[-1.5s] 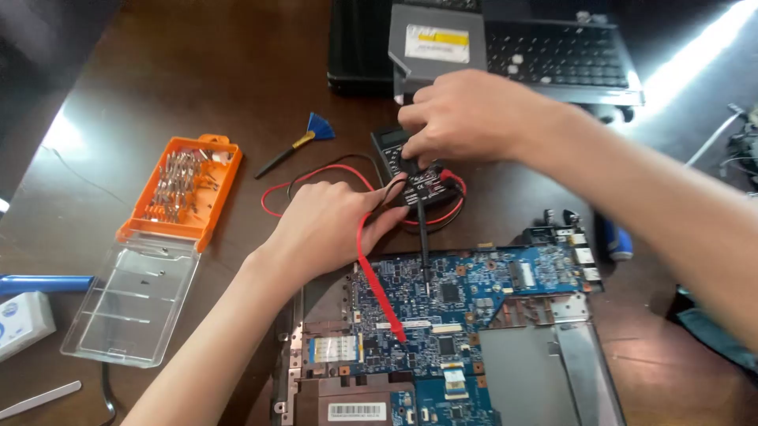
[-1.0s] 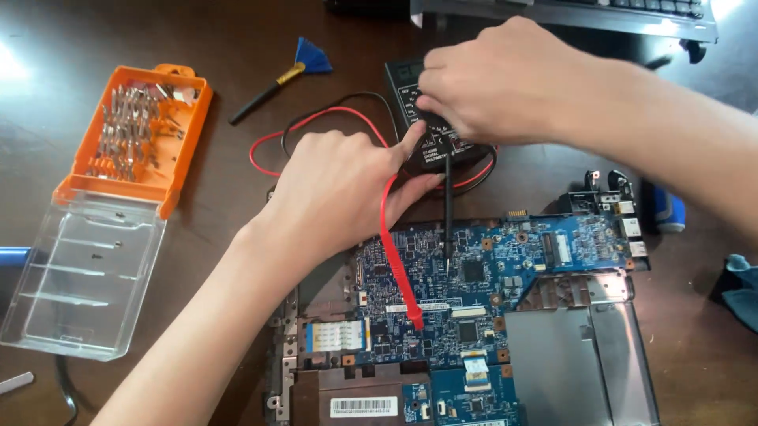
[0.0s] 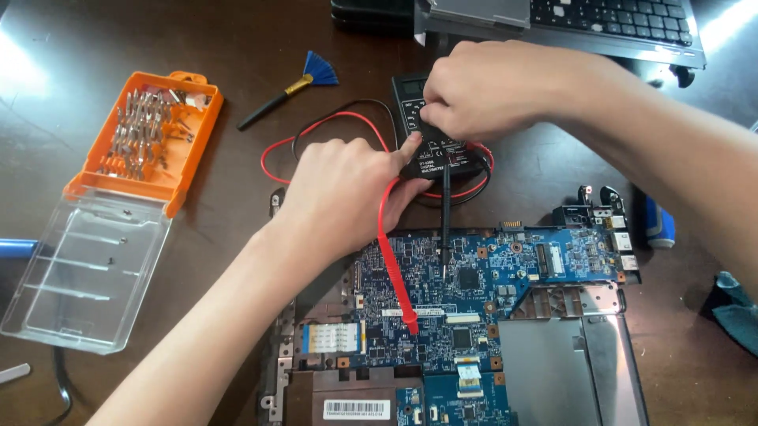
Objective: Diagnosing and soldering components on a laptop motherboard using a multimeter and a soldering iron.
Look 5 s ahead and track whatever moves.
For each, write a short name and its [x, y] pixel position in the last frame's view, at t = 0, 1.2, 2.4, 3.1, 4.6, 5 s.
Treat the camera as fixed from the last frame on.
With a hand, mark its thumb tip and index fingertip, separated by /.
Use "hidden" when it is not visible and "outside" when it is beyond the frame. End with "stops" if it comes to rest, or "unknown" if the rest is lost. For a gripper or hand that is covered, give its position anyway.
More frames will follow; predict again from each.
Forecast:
red test probe: [398, 284] [398, 284] [399, 261] [375, 263] [371, 268] [378, 271]
black test probe: [445, 215] [453, 244] [541, 310] [538, 328] [521, 352] [536, 352]
left hand: [416, 176]/[404, 133] [355, 197]/[354, 59] [414, 284]/[412, 270] [392, 282]/[379, 277] [381, 295]/[375, 289] [391, 293]/[378, 287]
right hand: [436, 108]/[464, 126] [437, 222]/[465, 250] [503, 319]/[520, 309] [496, 333]/[506, 314] [485, 361]/[489, 336] [495, 361]/[500, 346]

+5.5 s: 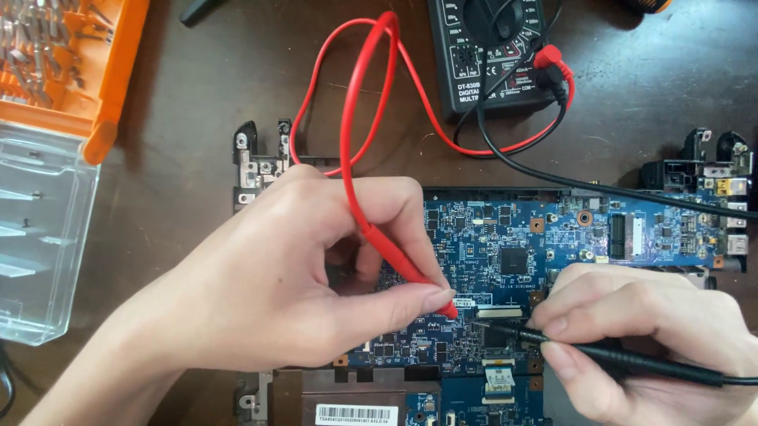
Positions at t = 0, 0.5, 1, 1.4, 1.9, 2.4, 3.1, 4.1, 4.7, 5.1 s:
red test probe: [409, 271] [410, 270] [412, 272] [415, 275] [421, 296] [422, 297] [365, 226] [363, 234] [368, 245] [365, 239]
black test probe: [610, 355] [606, 349] [630, 323] [629, 323] [596, 329] [605, 332] [580, 355] [530, 345] [536, 342] [538, 345]
left hand: [427, 306]/[416, 307] [431, 303]/[418, 301] [434, 312]/[416, 301] [433, 314]/[423, 303] [431, 328]/[421, 321] [440, 335]/[419, 326] [394, 264]/[374, 257] [384, 266]/[366, 260] [391, 277]/[367, 273] [386, 268]/[366, 265]
right hand: [543, 350]/[556, 332] [544, 346]/[553, 326] [576, 317]/[594, 296] [574, 311]/[593, 295] [564, 322]/[575, 314] [561, 324]/[577, 322] [541, 380]/[541, 347] [510, 367]/[488, 337] [515, 361]/[496, 334] [516, 361]/[498, 334]

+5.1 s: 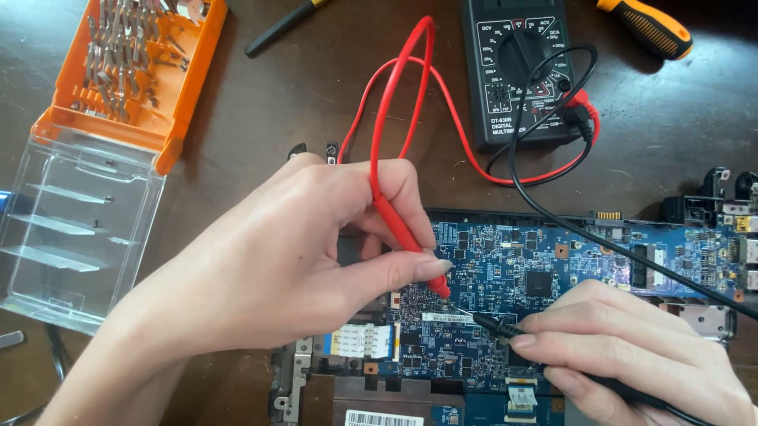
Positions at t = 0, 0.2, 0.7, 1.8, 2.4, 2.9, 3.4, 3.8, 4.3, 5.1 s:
red test probe: [411, 246] [413, 249] [419, 264] [469, 227] [452, 262] [493, 352] [510, 349] [523, 349] [529, 332] [555, 331]
black test probe: [563, 361] [564, 362] [542, 352] outside [734, 265] [719, 273] [703, 273] [698, 277] [696, 281] [694, 289]
left hand: [430, 273]/[412, 270] [430, 276]/[415, 275] [431, 294]/[421, 281] [488, 232]/[446, 239] [477, 297]/[491, 283] [491, 309]/[492, 297] [524, 324]/[529, 311] [553, 338]/[568, 326] [571, 352]/[593, 339] [529, 326]/[570, 347]
right hand: [540, 375]/[523, 347] [541, 376]/[522, 348] [526, 370]/[518, 349] outside/[749, 268] [652, 276]/[680, 256] [646, 262]/[668, 275] [635, 260]/[664, 273] [631, 269]/[656, 278] [628, 274]/[653, 278] [631, 285]/[659, 291]

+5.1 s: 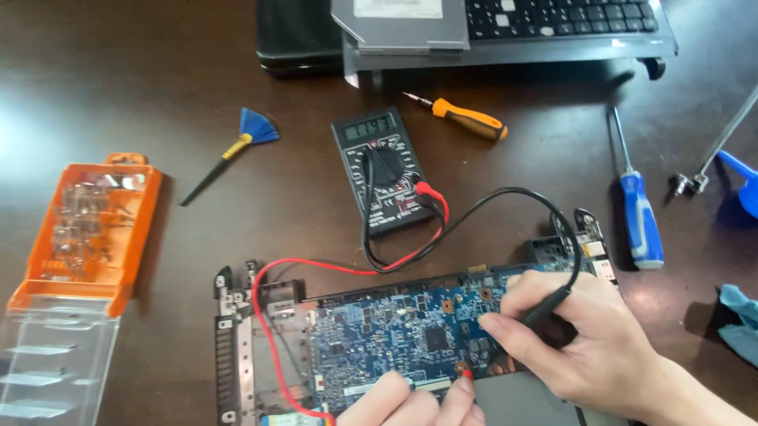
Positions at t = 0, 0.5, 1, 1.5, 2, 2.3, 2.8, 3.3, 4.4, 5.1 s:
left hand: [445, 379]/[472, 391] [468, 377]/[473, 380] [470, 371]/[470, 391] [469, 375]/[469, 391] [466, 372]/[467, 387] [464, 372]/[465, 389] [463, 382]/[464, 391] [462, 393]/[464, 393] [462, 390]/[463, 393] [466, 398]/[464, 395]

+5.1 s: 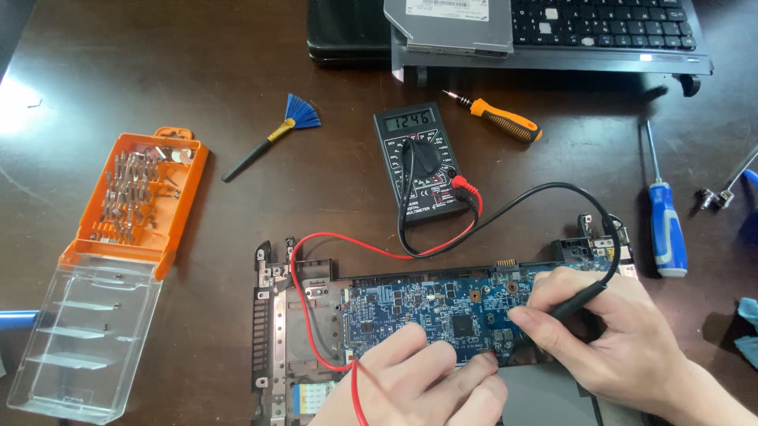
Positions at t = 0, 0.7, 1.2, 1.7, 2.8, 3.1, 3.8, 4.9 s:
red test probe: [486, 356] [401, 355] [384, 320] [397, 329] [414, 360] [424, 370] [419, 391] [395, 331]
black test probe: [559, 312] [581, 298] [579, 329] [575, 333] [566, 339] [567, 347] [568, 336] [562, 331]
left hand: [490, 384]/[490, 381] [432, 353]/[447, 334] [415, 341]/[415, 324] [426, 343]/[424, 325] [439, 356]/[443, 342] [446, 370]/[446, 354] [442, 368]/[444, 360] [423, 328]/[426, 303]
right hand: [522, 322]/[533, 321] [550, 294]/[557, 297] [525, 318]/[559, 327] [518, 318]/[545, 332] [511, 318]/[541, 340] [510, 329]/[541, 350] [514, 315]/[535, 339] [507, 318]/[522, 313]

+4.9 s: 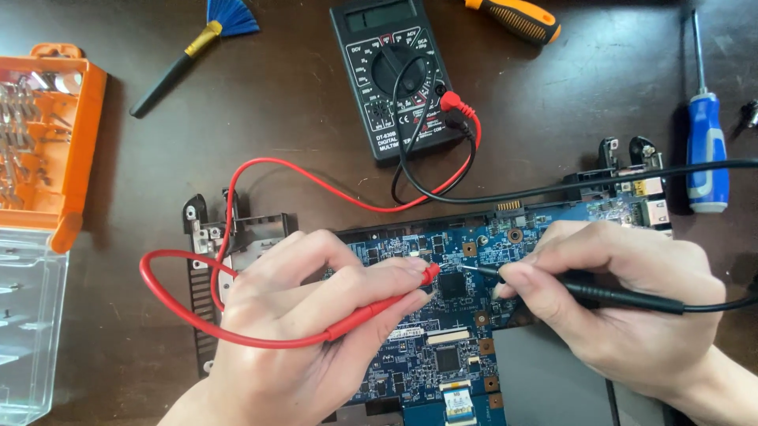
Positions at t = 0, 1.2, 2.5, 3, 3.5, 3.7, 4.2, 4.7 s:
red test probe: [381, 305] [350, 297] [359, 300] [365, 310] [365, 315] [362, 327] [355, 308] [364, 313]
black test probe: [586, 291] [588, 297] [550, 317] [546, 323] [546, 327] [552, 308] [559, 318] [556, 323]
left hand: [417, 298]/[421, 269] [393, 296]/[395, 273] [392, 299]/[395, 282] [388, 314]/[397, 295] [390, 320]/[395, 307] [389, 322]/[399, 305] [387, 315]/[396, 296] [394, 314]/[400, 298]
right hand: [517, 276]/[536, 270] [524, 275]/[544, 277] [489, 310]/[506, 288] [488, 316]/[507, 299] [488, 322]/[506, 305] [501, 316]/[512, 295] stops

